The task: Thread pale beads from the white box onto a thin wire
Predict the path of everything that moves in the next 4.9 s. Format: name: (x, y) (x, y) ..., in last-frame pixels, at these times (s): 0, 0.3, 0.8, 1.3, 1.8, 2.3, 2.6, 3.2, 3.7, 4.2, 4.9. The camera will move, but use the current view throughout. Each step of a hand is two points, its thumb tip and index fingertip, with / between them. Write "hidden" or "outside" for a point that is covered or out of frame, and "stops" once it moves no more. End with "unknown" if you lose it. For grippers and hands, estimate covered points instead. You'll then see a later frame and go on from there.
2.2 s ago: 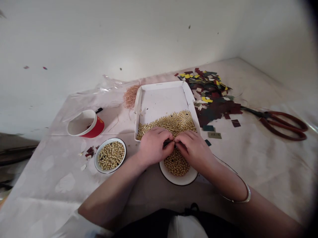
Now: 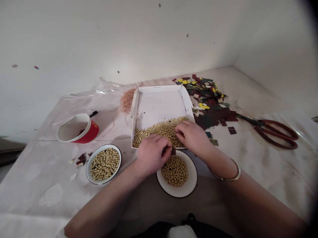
right hand: (179, 132)/(178, 135) (177, 145)/(178, 148) (176, 149)/(177, 153) (176, 149)/(176, 153) (177, 148)/(178, 149) (176, 152)/(177, 148) (177, 151)/(176, 149) (178, 148)/(176, 148) (175, 148)/(175, 150) (175, 149)/(176, 153) (174, 155)/(176, 148)

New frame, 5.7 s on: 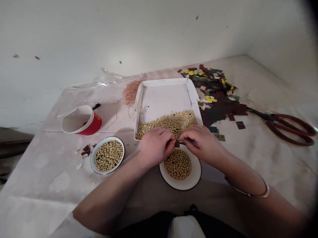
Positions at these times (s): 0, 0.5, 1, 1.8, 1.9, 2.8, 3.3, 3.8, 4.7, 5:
right hand: (187, 140)/(182, 142) (179, 143)/(179, 146) (179, 142)/(179, 144) (178, 147)/(180, 142) (178, 147)/(181, 142) (186, 143)/(182, 143) (181, 143)/(179, 145) (178, 143)/(179, 146) (181, 142)/(182, 143) (181, 142)/(182, 143)

